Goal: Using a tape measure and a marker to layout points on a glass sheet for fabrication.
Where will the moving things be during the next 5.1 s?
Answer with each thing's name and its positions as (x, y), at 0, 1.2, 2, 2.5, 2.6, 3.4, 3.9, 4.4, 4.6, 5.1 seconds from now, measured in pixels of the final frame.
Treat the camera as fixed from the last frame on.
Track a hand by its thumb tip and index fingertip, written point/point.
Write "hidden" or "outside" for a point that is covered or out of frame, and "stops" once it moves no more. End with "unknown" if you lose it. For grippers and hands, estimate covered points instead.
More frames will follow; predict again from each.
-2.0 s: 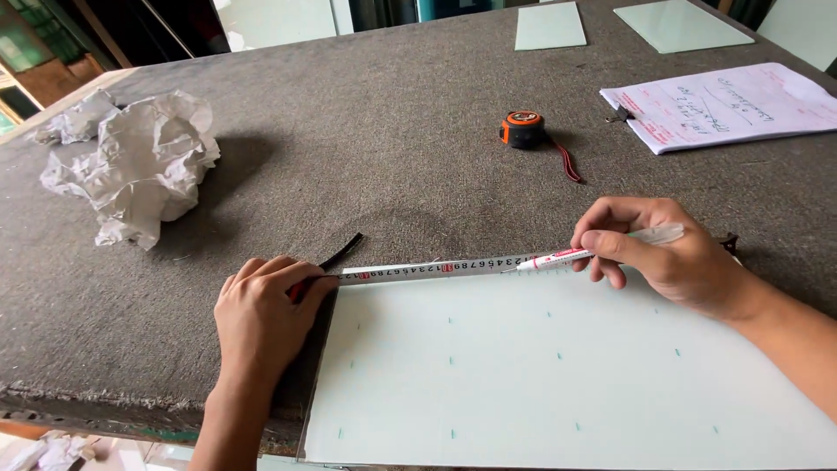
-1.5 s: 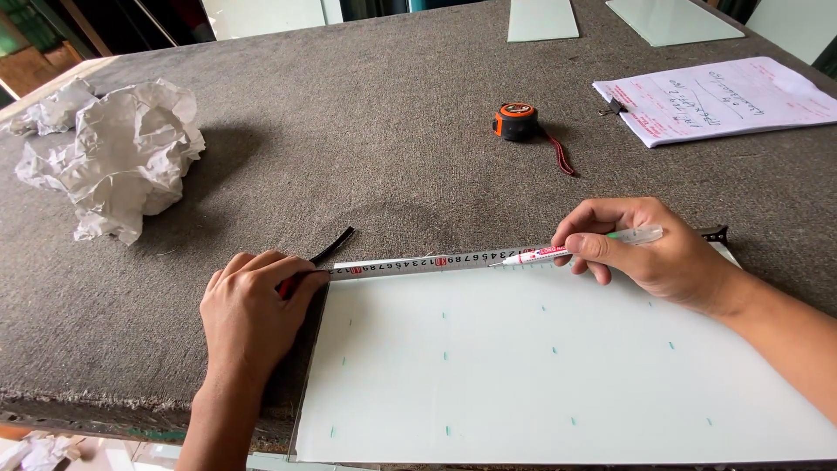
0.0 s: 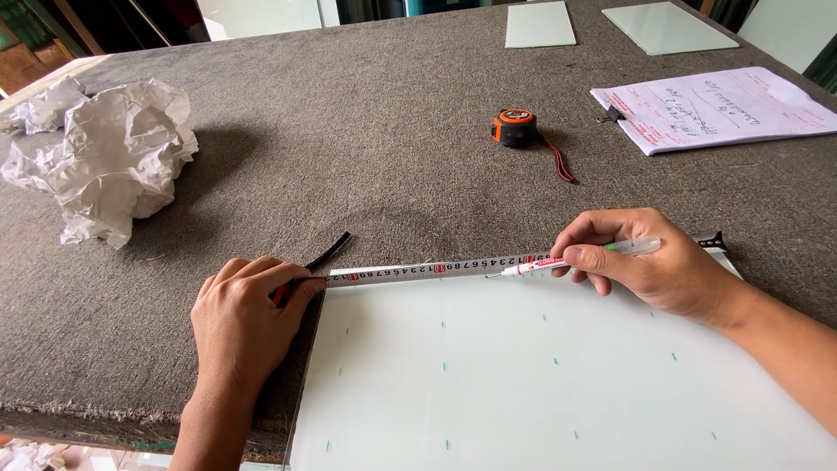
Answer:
white marker pen with red label: (573, 259) (561, 258) (560, 257) (554, 259) (553, 259) (556, 254) (548, 261) stops
right hand: (565, 255)/(557, 261) (556, 256)/(544, 261) (554, 251)/(542, 259) (547, 255)/(536, 262) (547, 254)/(536, 262) (550, 249)/(538, 257) (543, 259)/(527, 266) stops

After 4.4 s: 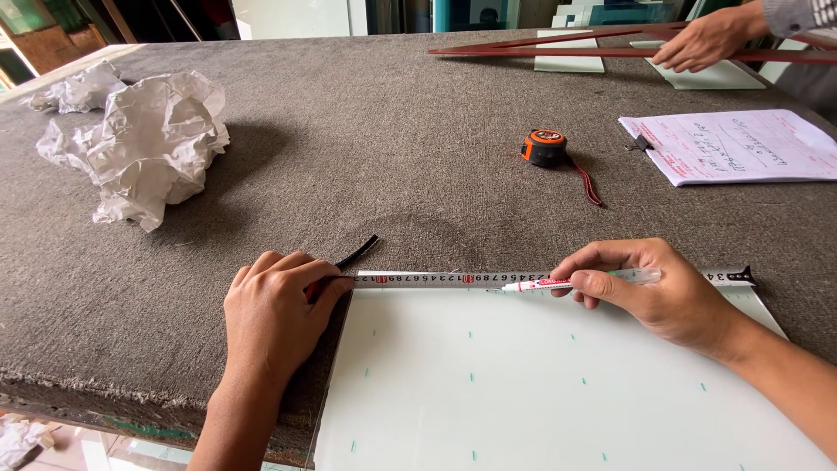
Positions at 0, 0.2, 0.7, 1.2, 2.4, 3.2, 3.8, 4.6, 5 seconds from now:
white marker pen with red label: (575, 281) (574, 281) (572, 279) (566, 283) (678, 204) (533, 256) (531, 259) (540, 270) (537, 273)
red and black tape measure with extended blade: (313, 290) (312, 291) (313, 291) (314, 290) (315, 288) (260, 281) (258, 282) stops
left hand: (350, 281)/(338, 281) (349, 280)/(338, 282) (350, 279)/(339, 281) (351, 280)/(339, 281) (348, 281)/(338, 281) (280, 275)/(277, 268) (292, 275)/(281, 274) (290, 278)/(278, 280) (292, 278)/(277, 284)
right hand: (570, 279)/(555, 284) (571, 279)/(554, 283) (568, 280)/(550, 282) (562, 285)/(546, 284) (711, 200)/(676, 198) (534, 237)/(521, 257) (530, 239)/(517, 260) (533, 259)/(525, 272) (532, 262)/(523, 275)

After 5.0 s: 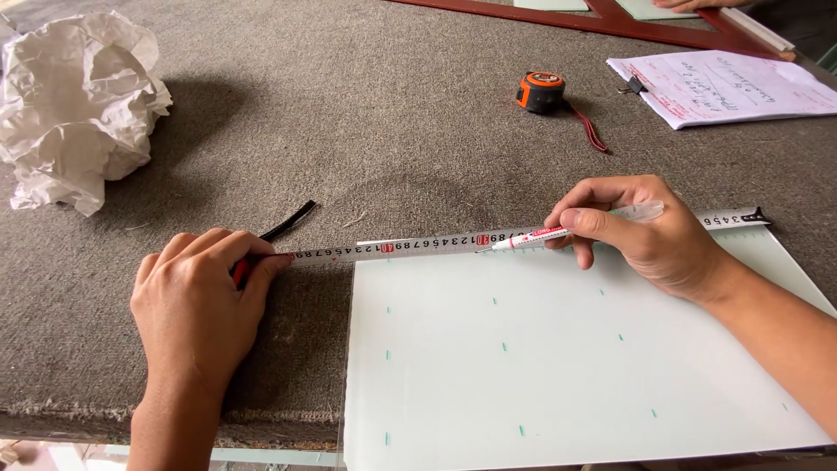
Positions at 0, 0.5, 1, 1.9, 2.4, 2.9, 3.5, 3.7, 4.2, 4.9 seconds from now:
white marker pen with red label: (568, 229) (565, 231) (567, 228) (558, 232) (556, 229) (548, 230) (546, 233) (547, 227) (541, 231) (540, 232)
right hand: (563, 217)/(550, 232) (560, 217)/(549, 233) (562, 213)/(548, 230) (550, 221)/(539, 235) (551, 216)/(537, 230) (541, 218)/(528, 233) (541, 219)/(528, 234) (540, 215)/(526, 228) (531, 219)/(520, 233) (531, 220)/(520, 234)

